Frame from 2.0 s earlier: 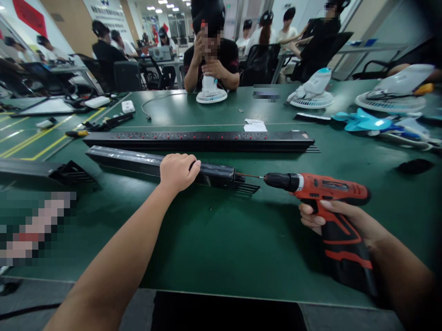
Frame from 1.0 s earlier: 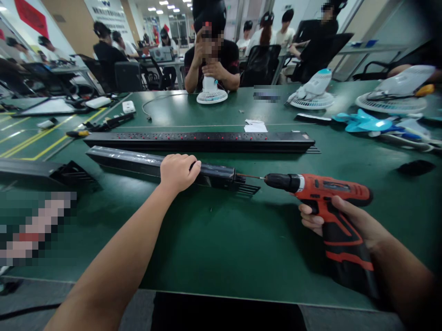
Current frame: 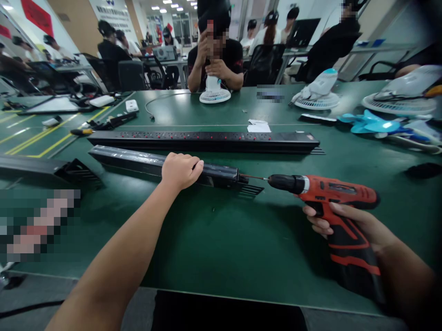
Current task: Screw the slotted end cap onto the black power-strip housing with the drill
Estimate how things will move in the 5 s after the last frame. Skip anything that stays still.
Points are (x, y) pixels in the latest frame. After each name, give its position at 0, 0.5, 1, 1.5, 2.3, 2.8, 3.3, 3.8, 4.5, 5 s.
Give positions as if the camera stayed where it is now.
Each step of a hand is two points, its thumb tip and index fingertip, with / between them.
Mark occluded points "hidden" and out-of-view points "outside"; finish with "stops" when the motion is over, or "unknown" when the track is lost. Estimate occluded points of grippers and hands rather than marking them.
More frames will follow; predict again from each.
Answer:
right hand: (331, 207)/(311, 207) (331, 208)/(311, 205) (332, 208)/(310, 205) (331, 206)/(309, 202) (329, 201)/(311, 203) (327, 202)/(307, 199) (328, 202)/(306, 197) (328, 202)/(308, 201) (328, 203)/(309, 202) (328, 203)/(309, 206)

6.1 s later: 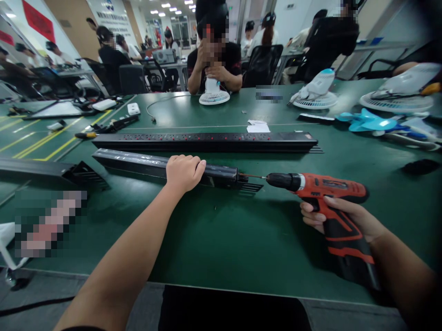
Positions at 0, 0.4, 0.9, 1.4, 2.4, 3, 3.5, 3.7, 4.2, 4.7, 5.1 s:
right hand: (326, 199)/(310, 205) (325, 200)/(310, 206) (324, 199)/(309, 206) (324, 200)/(309, 208) (325, 199)/(310, 207) (328, 199)/(309, 200) (337, 196)/(309, 206) (329, 203)/(309, 207) stops

